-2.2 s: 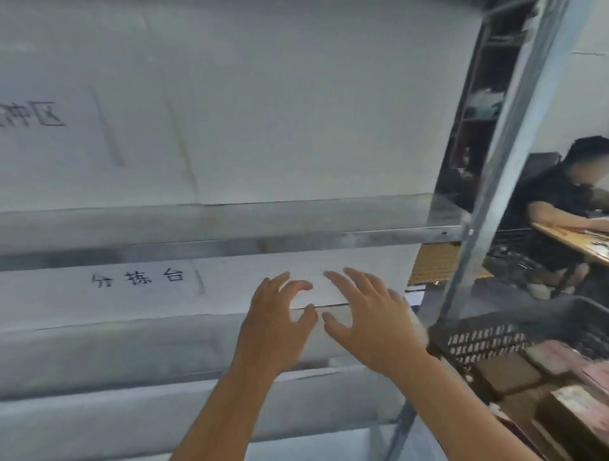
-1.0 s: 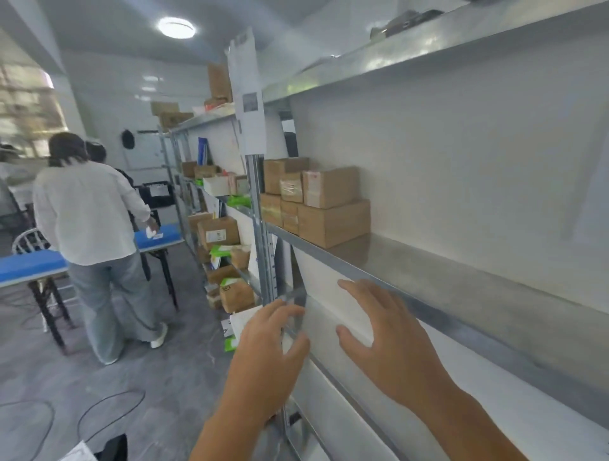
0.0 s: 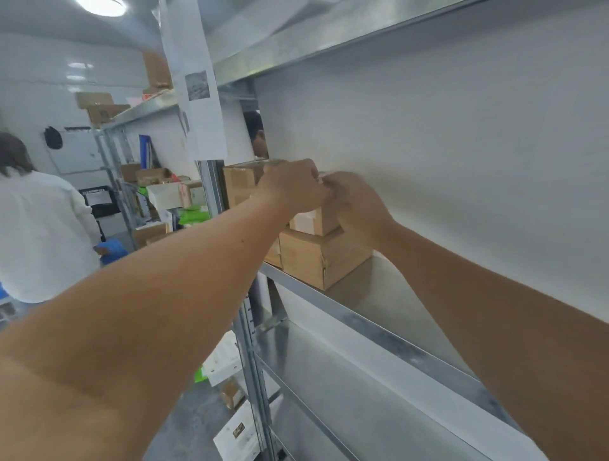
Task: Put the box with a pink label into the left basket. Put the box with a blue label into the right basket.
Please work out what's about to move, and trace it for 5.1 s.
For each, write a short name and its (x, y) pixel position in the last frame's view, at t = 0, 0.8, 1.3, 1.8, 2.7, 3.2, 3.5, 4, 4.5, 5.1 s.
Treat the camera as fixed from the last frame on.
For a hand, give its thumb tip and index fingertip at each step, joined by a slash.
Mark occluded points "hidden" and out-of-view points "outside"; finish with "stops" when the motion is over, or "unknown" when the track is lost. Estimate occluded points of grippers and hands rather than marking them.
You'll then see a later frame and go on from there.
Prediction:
small cardboard box with pink label marked 5753: (322, 207) (312, 304) (391, 374) hidden hidden hidden hidden hidden hidden hidden
left hand: (334, 184)/(317, 178) (317, 305)/(282, 252) (366, 363)/(375, 303) unknown
right hand: (346, 210)/(323, 185) (284, 371)/(334, 261) (403, 394)/(419, 310) unknown

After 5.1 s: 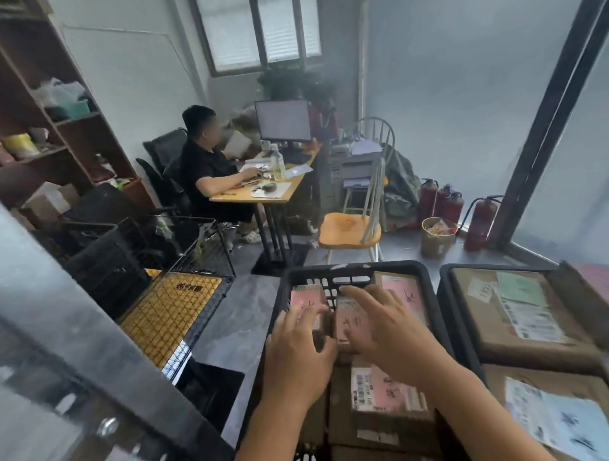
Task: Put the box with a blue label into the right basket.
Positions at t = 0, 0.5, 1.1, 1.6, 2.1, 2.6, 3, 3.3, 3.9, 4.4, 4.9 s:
left hand: (331, 331)/(325, 301) (391, 393)/(366, 348) unknown
right hand: (342, 326)/(340, 281) (410, 410)/(382, 339) unknown

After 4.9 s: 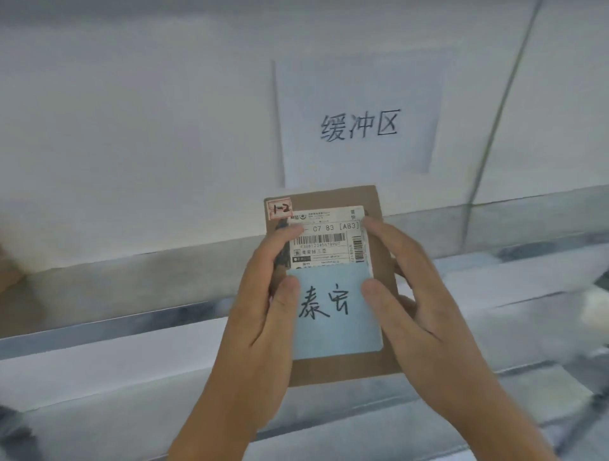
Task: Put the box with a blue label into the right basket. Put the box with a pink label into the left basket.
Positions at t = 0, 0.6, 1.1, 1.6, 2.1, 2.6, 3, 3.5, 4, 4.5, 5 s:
larger cardboard box with blue label: (330, 285) outside hidden outside outside outside outside stops
left hand: (292, 278)/(305, 232) outside unknown
right hand: (371, 279)/(366, 225) outside unknown

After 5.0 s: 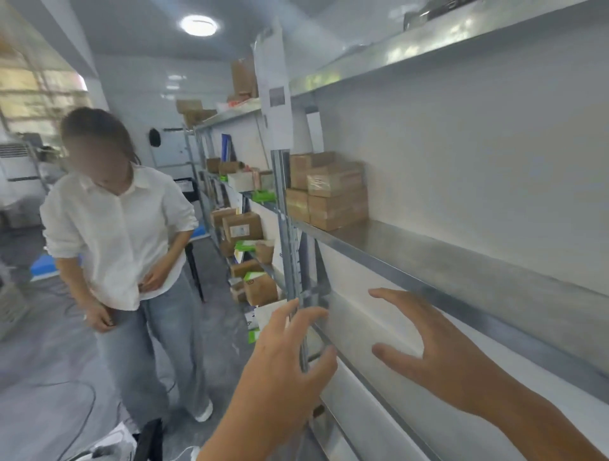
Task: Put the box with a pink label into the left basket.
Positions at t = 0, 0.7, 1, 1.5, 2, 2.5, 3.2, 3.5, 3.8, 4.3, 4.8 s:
cardboard box with red-printed tape and pink label: (335, 178) (330, 174) (327, 177) (341, 183) (380, 206) (552, 279) hidden hidden hidden hidden hidden
left hand: (334, 345)/(334, 312) (325, 171)/(320, 158) (337, 167)/(323, 165) (322, 185)/(322, 190) (390, 211)/(410, 186) (544, 267)/(588, 241) unknown
right hand: (374, 345)/(373, 292) (335, 184)/(333, 161) (338, 180)/(331, 169) (347, 173)/(355, 179) (371, 220)/(434, 175) (603, 316)/outside unknown

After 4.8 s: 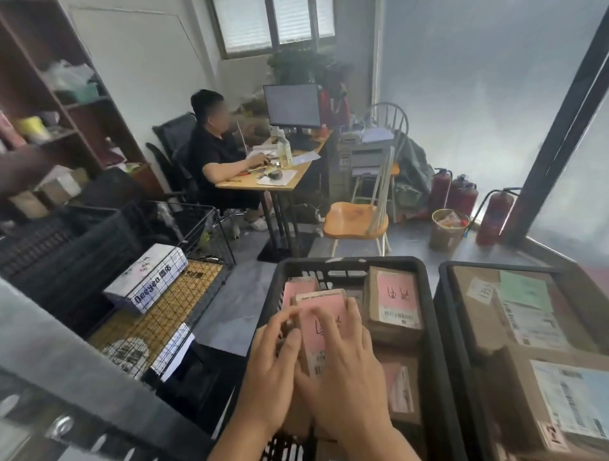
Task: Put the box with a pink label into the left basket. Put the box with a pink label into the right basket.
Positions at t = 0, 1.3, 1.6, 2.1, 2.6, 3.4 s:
cardboard box with red-printed tape and pink label: (322, 331) (337, 293) stops
left hand: (298, 325)/(306, 306) (319, 307)/(317, 281) (297, 408)/(282, 364) unknown
right hand: (286, 355)/(310, 304) (340, 330)/(337, 268) (348, 450)/(321, 356) unknown

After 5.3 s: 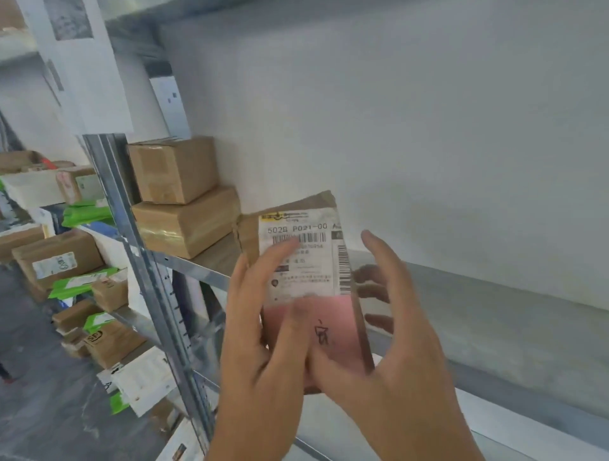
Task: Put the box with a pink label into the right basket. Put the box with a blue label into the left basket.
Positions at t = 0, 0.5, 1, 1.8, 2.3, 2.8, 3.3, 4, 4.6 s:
long taped cardboard box with pink label: (304, 290) outside hidden hidden hidden hidden hidden hidden hidden

